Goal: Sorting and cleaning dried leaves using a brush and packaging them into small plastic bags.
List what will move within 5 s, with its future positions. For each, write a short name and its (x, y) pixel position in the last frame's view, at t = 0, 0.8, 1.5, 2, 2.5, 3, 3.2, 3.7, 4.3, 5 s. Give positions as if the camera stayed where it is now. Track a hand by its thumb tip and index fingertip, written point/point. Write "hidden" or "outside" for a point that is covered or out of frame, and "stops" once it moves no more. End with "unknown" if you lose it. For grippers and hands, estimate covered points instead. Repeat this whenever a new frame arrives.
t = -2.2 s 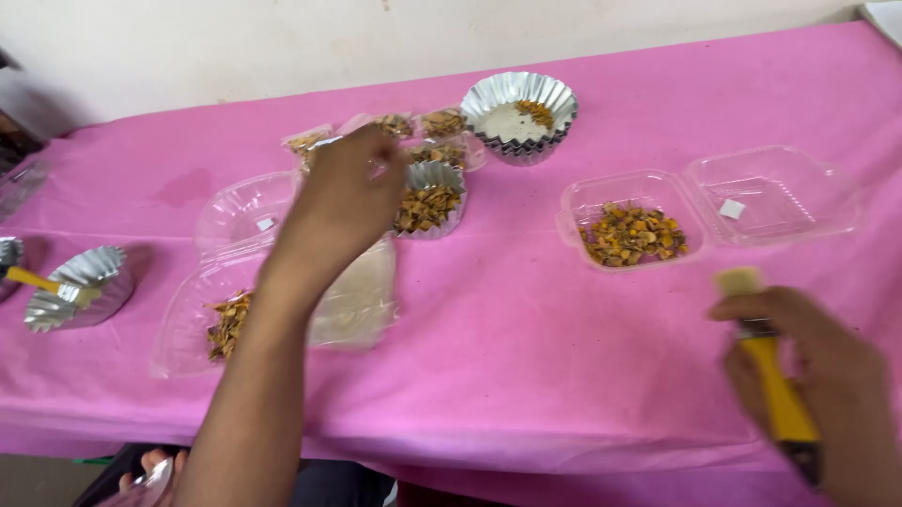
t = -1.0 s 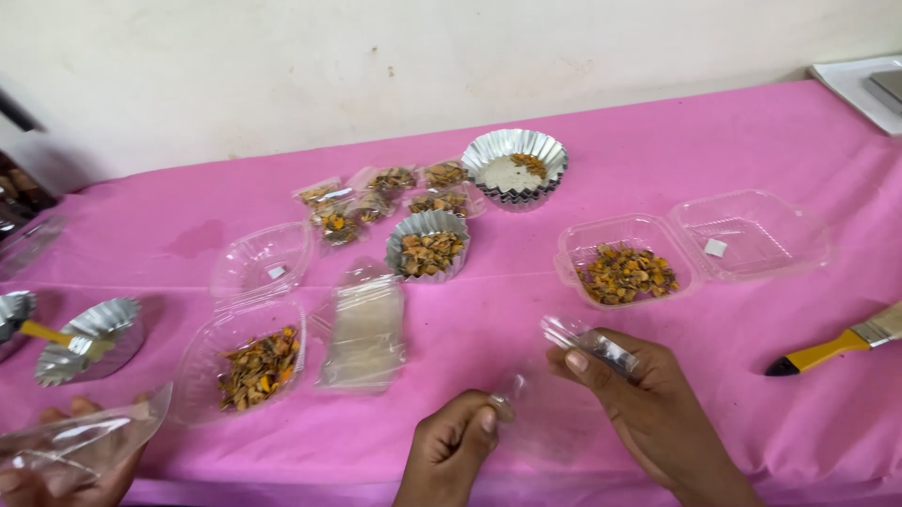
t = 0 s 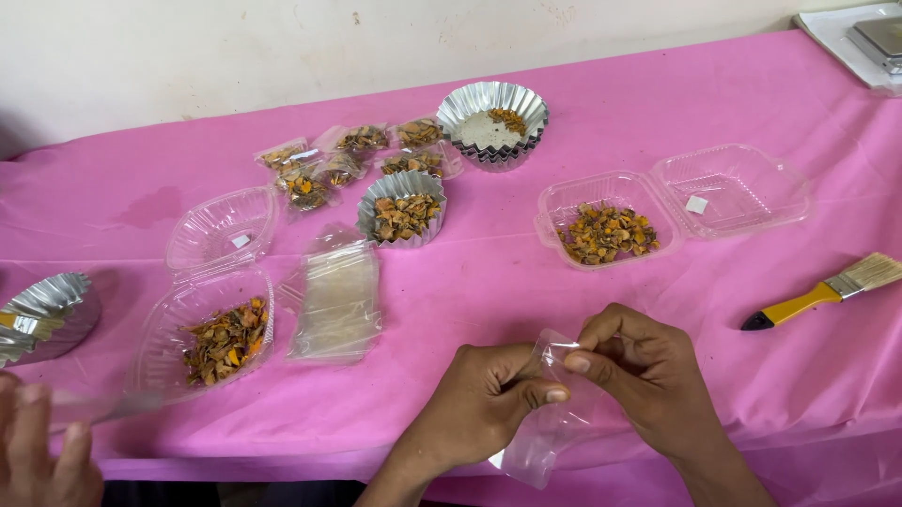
small clear zip bag: (547, 411) (543, 410) (540, 399) (540, 402) (524, 429) (522, 442) (533, 443) (528, 377) (527, 354) (539, 367)
left hand: (565, 386)/(563, 391) (560, 393)/(543, 415) (551, 384)/(550, 397) (557, 391)/(559, 392) (551, 386)/(544, 379) (539, 383)/(544, 369) (533, 379)/(538, 377) (503, 372)/(514, 334) (492, 353)/(507, 314) (520, 381)/(534, 371)
right hand: (569, 360)/(579, 358) (565, 380)/(572, 366) (560, 380)/(579, 380) (565, 365)/(571, 374) (566, 366)/(568, 381) (572, 431)/(548, 396) (596, 453)/(579, 387) (617, 371)/(583, 362) (594, 380)/(574, 364) (598, 395)/(593, 379)

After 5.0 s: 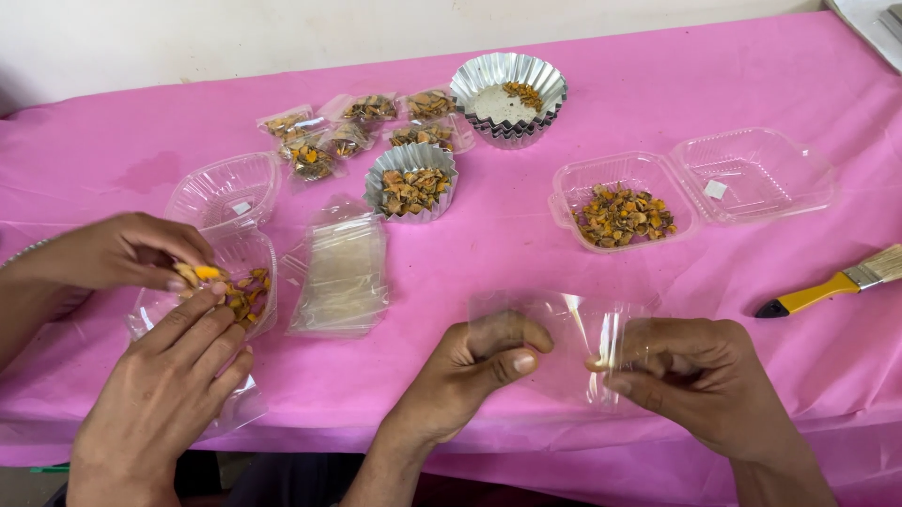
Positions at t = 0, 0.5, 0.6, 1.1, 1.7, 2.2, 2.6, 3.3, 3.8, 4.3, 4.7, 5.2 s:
small clear zip bag: (552, 348) (576, 361) (576, 349) (568, 336) (591, 350) (583, 372) (580, 384) (582, 373) (588, 379) (602, 378) (625, 364) (628, 396)
left hand: (533, 361)/(547, 352) (543, 371)/(570, 362) (545, 369)/(572, 354) (515, 337)/(533, 324) (526, 359)/(550, 312) (507, 363)/(532, 332) (517, 349)/(546, 332) (531, 385)/(534, 364) (525, 403)/(542, 405) (553, 430)/(590, 348) (518, 359)/(523, 392) (505, 381)/(491, 419)
right hand: (611, 378)/(607, 362) (601, 371)/(582, 347) (601, 358)/(590, 335) (594, 364)/(573, 326) (620, 368)/(577, 358) (624, 373)/(568, 370) (601, 413)/(570, 363) (601, 384)/(587, 358) (599, 373)/(579, 359) (639, 403)/(623, 336) (655, 392)/(648, 330) (676, 416)/(673, 370)

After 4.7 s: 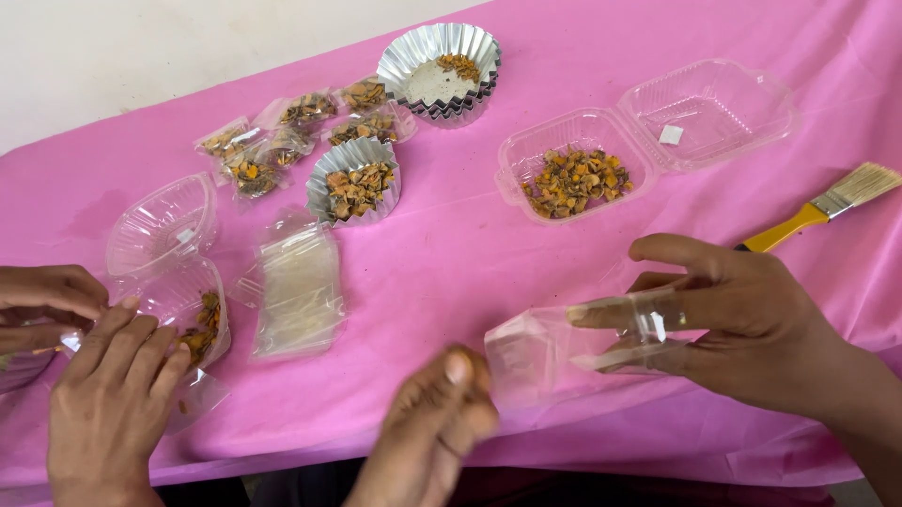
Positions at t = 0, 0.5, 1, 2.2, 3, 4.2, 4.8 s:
small clear zip bag: (578, 345) (585, 378) (585, 367) (528, 324) (581, 426) (467, 212) (469, 212)
left hand: (465, 358)/(477, 391) (457, 382)/(449, 423) (461, 406)/(488, 407) (450, 346)/(446, 352) (409, 408)/(523, 343) (504, 241)/(457, 197) (505, 236)/(464, 201)
right hand: (614, 368)/(594, 307) (639, 390)/(628, 344) (619, 406)/(579, 335) (610, 345)/(566, 330) (648, 384)/(614, 420) (660, 202)/(658, 164) (588, 195)/(561, 156)

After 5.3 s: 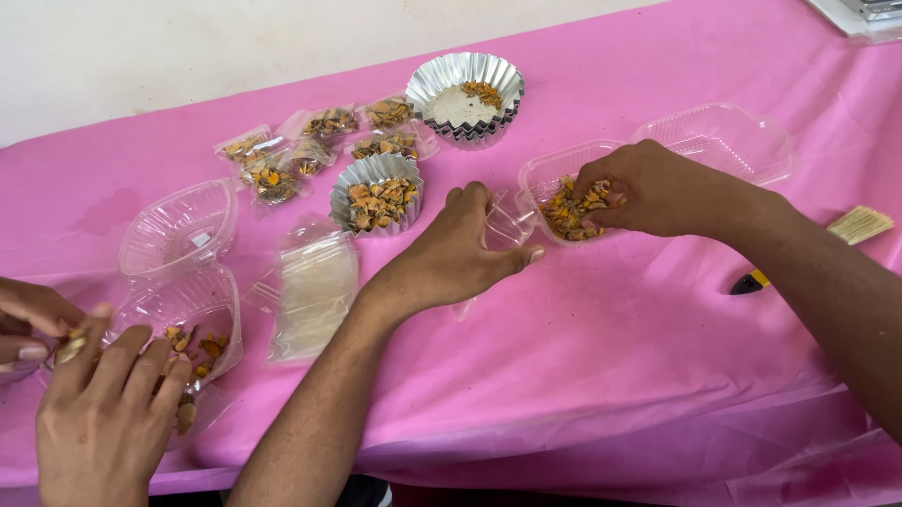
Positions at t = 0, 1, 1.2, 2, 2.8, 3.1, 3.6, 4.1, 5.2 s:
small clear zip bag: (502, 228) (549, 195) (549, 192) (541, 203) (555, 206) (556, 207) (554, 205) (560, 194) (545, 192)
dried orange-brown leaves: (578, 206) (598, 146) (579, 150) (595, 197) (605, 185) (603, 159) (581, 131) (576, 178) (587, 201)
left hand: (530, 262)/(493, 222) (593, 214)/(560, 184) (596, 209)/(557, 182) (584, 227)/(536, 182) (586, 243)/(543, 193) (589, 244)/(545, 193) (618, 214)/(561, 180) (613, 215)/(557, 180) (583, 219)/(534, 179)
right hand: (595, 221)/(571, 198) (590, 158)/(574, 148) (572, 169)/(553, 161) (594, 213)/(583, 202) (599, 205)/(576, 180) (608, 166)/(592, 141) (568, 157)/(585, 115) (585, 160)/(572, 154) (583, 214)/(568, 202)

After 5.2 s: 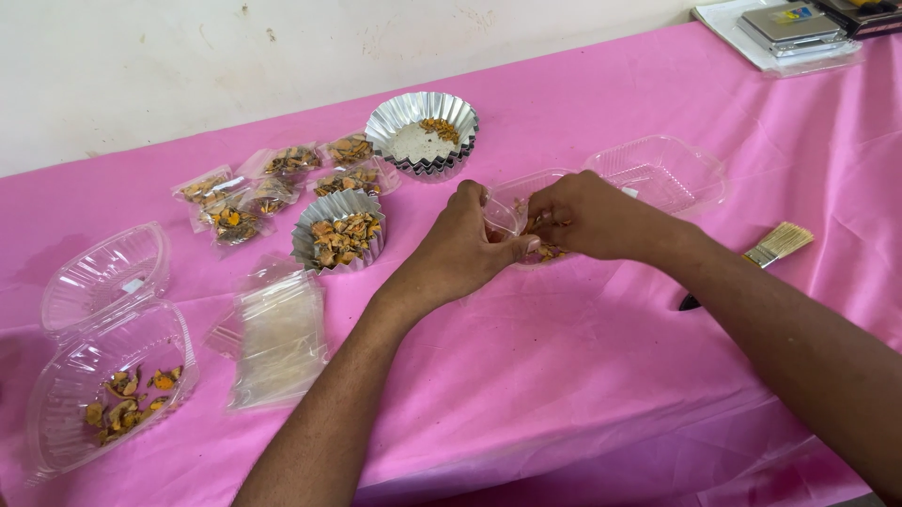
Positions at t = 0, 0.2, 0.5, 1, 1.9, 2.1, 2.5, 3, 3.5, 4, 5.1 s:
small clear zip bag: (500, 223) (503, 223) (512, 225) (519, 223) (509, 220) (511, 223) (512, 224) (516, 224) (518, 226) (515, 224) (508, 222)
dried orange-brown leaves: (540, 230) (539, 203) (538, 167) (523, 198) (547, 224) (544, 231) (557, 229) (559, 203) (518, 210) (516, 222) (509, 221)
left hand: (536, 247)/(490, 210) (537, 248)/(492, 208) (552, 247)/(502, 210) (554, 246)/(508, 213) (546, 240)/(497, 211) (546, 241)/(497, 214) (548, 247)/(498, 217) (552, 247)/(500, 215) (551, 236)/(516, 221) (550, 241)/(501, 213) (542, 245)/(492, 215)
right hand: (540, 240)/(525, 229) (558, 210)/(541, 203) (541, 175)/(536, 161) (535, 206)/(516, 190) (573, 244)/(571, 219) (563, 245)/(563, 222) (578, 245)/(569, 223) (578, 207)/(560, 205) (534, 208)/(519, 202) (563, 231)/(536, 194) (535, 262)/(542, 260)

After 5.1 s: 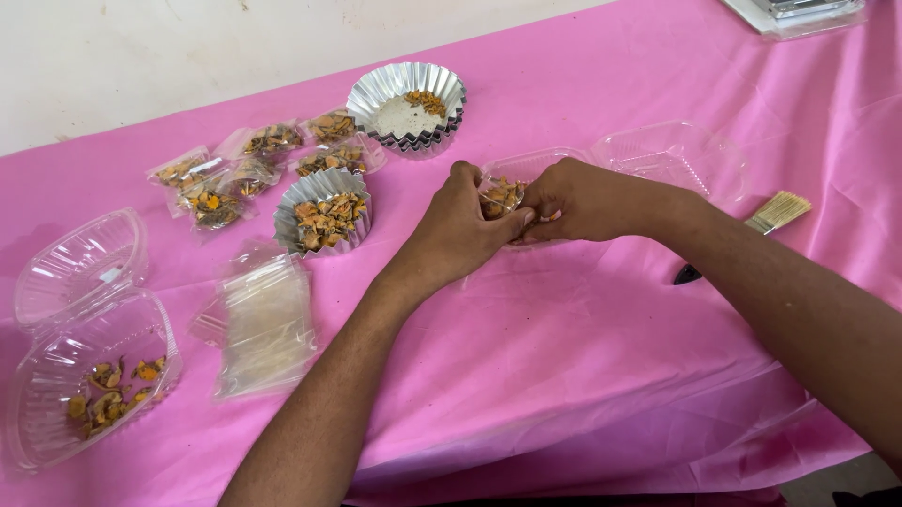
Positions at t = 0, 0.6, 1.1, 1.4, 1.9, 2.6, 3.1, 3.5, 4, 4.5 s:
left hand: (535, 221)/(483, 192) (530, 219)/(493, 196) (533, 194)/(487, 179) (533, 198)/(489, 183) (533, 222)/(482, 195) (534, 221)/(481, 198) (533, 221)/(480, 199) (524, 227)/(478, 199) stops
right hand: (529, 239)/(536, 237) (521, 173)/(511, 172) (547, 142)/(522, 148) (543, 178)/(486, 190) (589, 232)/(555, 200) (571, 212)/(567, 206) (547, 211)/(523, 188) (580, 208)/(523, 185) (549, 238)/(539, 230) (543, 245)/(506, 211)

